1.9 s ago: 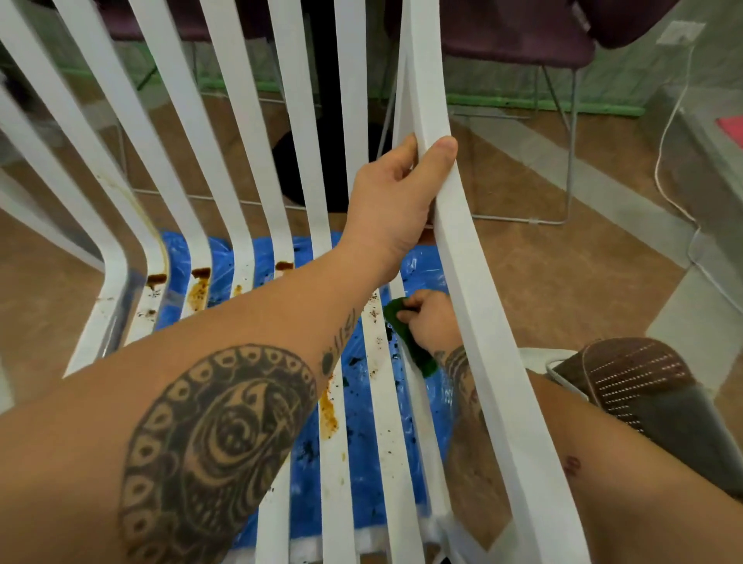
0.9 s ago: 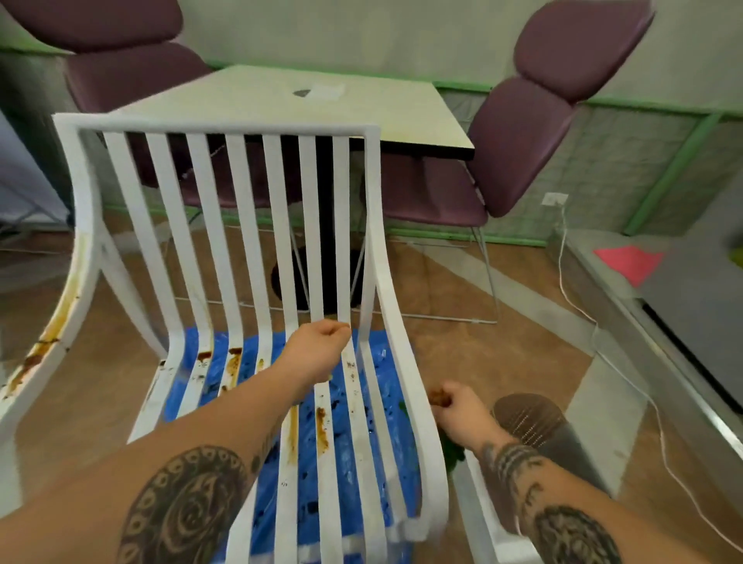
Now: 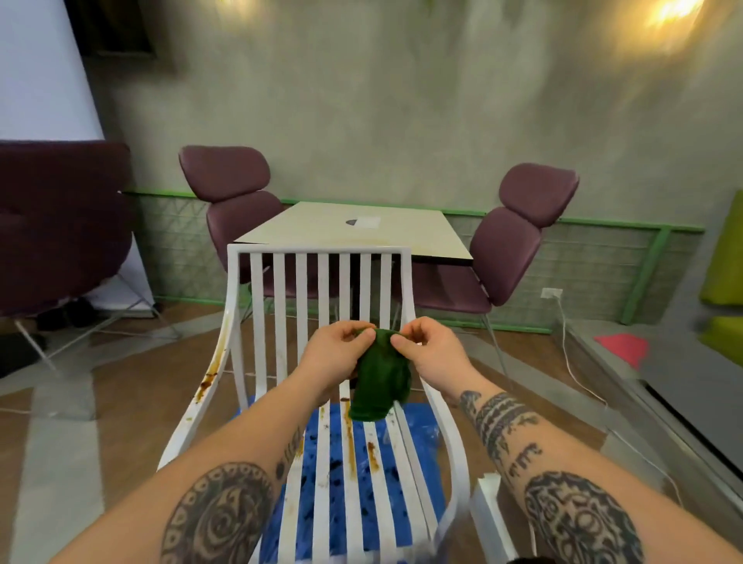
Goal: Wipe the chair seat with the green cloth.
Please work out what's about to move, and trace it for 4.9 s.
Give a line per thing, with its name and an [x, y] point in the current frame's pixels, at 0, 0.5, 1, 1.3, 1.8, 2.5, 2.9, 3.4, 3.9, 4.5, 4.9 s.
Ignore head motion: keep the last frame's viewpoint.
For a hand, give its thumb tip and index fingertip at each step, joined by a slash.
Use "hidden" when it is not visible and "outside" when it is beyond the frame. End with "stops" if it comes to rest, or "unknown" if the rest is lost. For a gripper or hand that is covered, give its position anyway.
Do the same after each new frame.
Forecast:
green cloth: [378, 376] [376, 386] [363, 363] [353, 384] [360, 413] [381, 413] [382, 406] [385, 406] [389, 410] [385, 419] [380, 401]
left hand: [370, 329]/[374, 326] [360, 345]/[339, 363] [332, 350]/[333, 365] [327, 357]/[344, 379] [357, 399]/[363, 401] [340, 380]/[341, 378] [346, 360]/[339, 356] [343, 361]/[341, 367] [342, 364]/[342, 368] stops
right hand: [393, 335]/[401, 340] [380, 313]/[387, 325] [375, 296]/[384, 300] [347, 334]/[353, 331] [366, 392]/[361, 397] [382, 406]/[385, 410] [389, 389]/[395, 399] [380, 395]/[396, 399] [387, 397]/[395, 407] [386, 409]/[394, 419] [379, 403]/[384, 409]

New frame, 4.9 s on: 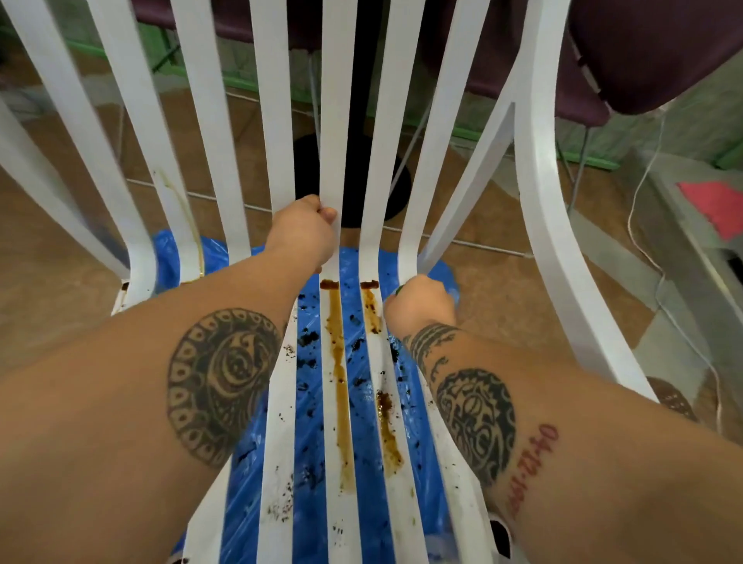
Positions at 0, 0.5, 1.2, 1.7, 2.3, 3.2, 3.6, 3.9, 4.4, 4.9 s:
green cloth: [398, 291] [401, 310] [427, 314] [650, 215] [438, 417] [460, 512] [431, 443] [419, 362] [419, 397] [516, 525]
left hand: [320, 221]/[328, 224] [318, 220]/[329, 220] [324, 259]/[325, 262] [393, 346]/[392, 343] [386, 382]/[371, 362] [389, 416]/[372, 391] [388, 390]/[383, 371] [380, 349]/[371, 330] [392, 374]/[387, 361] [385, 464]/[381, 445]
right hand: [397, 296]/[404, 306] [394, 288]/[419, 296] [421, 308]/[423, 309] [719, 134]/[704, 167] [431, 417]/[424, 380] [446, 504]/[429, 471] [422, 431]/[416, 399] [414, 351]/[414, 330] [414, 385]/[409, 361] [528, 521]/[522, 511]

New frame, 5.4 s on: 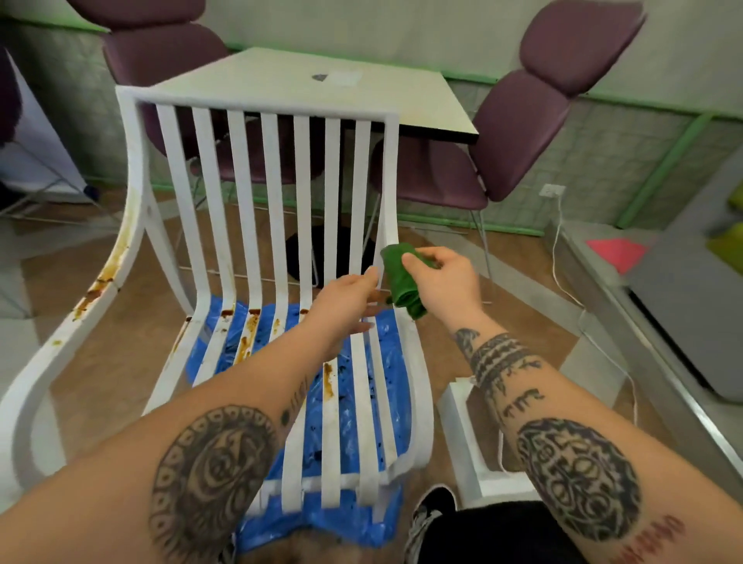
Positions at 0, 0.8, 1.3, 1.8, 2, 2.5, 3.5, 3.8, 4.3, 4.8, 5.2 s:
green cloth: [404, 279] [373, 408] [369, 361] [380, 425] [383, 448] [347, 443] [286, 369] [273, 370] [314, 376] [300, 402] [292, 372]
left hand: [376, 268]/[384, 283] [377, 410]/[364, 407] [369, 361]/[360, 363] [373, 431]/[370, 422] [358, 450]/[372, 439] [343, 419]/[348, 415] [290, 313]/[304, 310] [258, 294]/[260, 267] [248, 321]/[272, 327] [253, 371]/[266, 366] [251, 388]/[255, 353]
right hand: [407, 252]/[411, 254] [392, 288]/[402, 277] [393, 292]/[396, 285] [390, 291]/[403, 281] [397, 298]/[420, 288] [389, 322]/[384, 307] [294, 338]/[295, 332] [309, 318]/[308, 335] [318, 317]/[317, 327] [328, 379]/[326, 373] [334, 349]/[331, 336]

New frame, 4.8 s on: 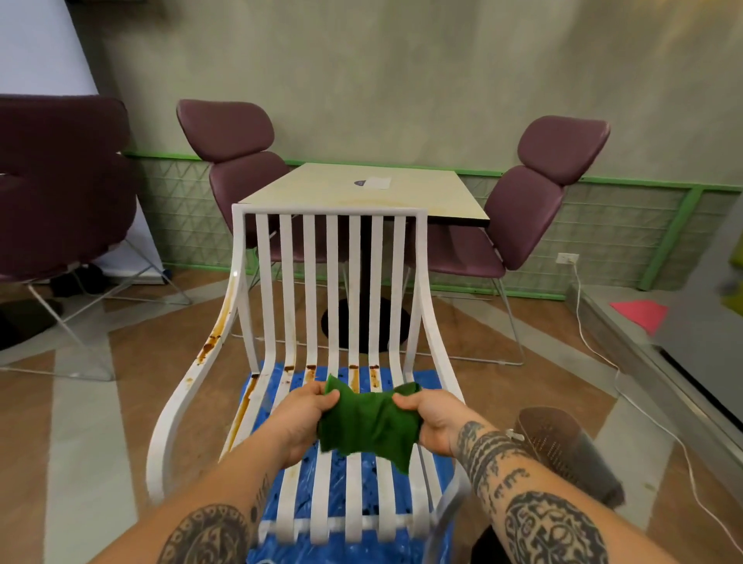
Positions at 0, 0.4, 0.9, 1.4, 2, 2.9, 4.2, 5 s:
green cloth: [369, 423] [363, 398] [362, 410] [363, 383] [353, 390] [368, 363] [372, 379] [377, 361]
left hand: [335, 398]/[342, 396] [335, 409]/[336, 384] [331, 387]/[334, 383] [323, 370]/[332, 360] [353, 361]/[362, 370] [332, 357]/[332, 348] [312, 367]/[305, 363] [337, 335]/[332, 346]
right hand: [390, 403]/[386, 402] [394, 380]/[390, 372] [397, 383]/[392, 388] [405, 372]/[404, 362] [356, 371]/[354, 374] [377, 364]/[370, 359] [374, 376]/[371, 372] [380, 351]/[378, 353]

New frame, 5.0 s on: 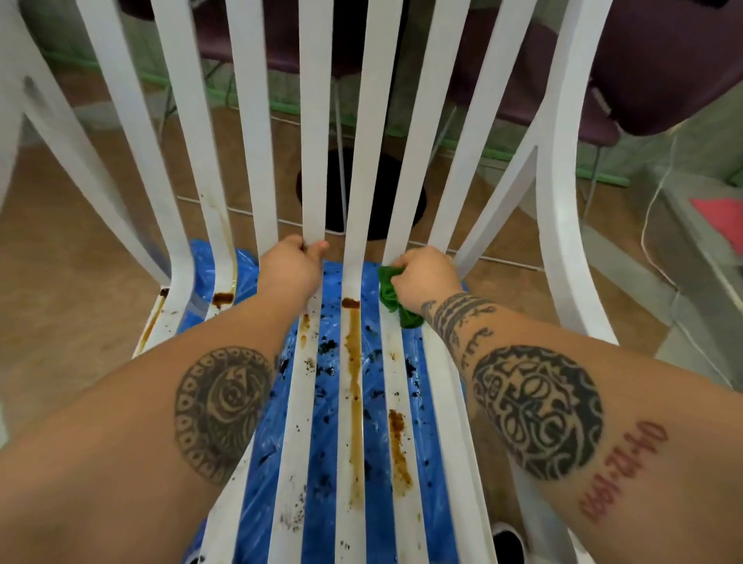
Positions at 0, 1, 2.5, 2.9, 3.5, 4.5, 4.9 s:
green cloth: [396, 295] [408, 381] [414, 461] [404, 477] [409, 471] [406, 553] outside
left hand: [321, 237]/[311, 257] [309, 359]/[291, 345] [284, 436]/[262, 460] [282, 436]/[258, 460] [285, 437]/[260, 461] [264, 481]/[260, 516] [249, 560]/outside
right hand: [404, 277]/[398, 278] [419, 355]/[404, 358] [425, 430]/[397, 427] [425, 467]/[391, 461] [417, 437]/[400, 430] [441, 542]/[410, 515] outside/[410, 550]

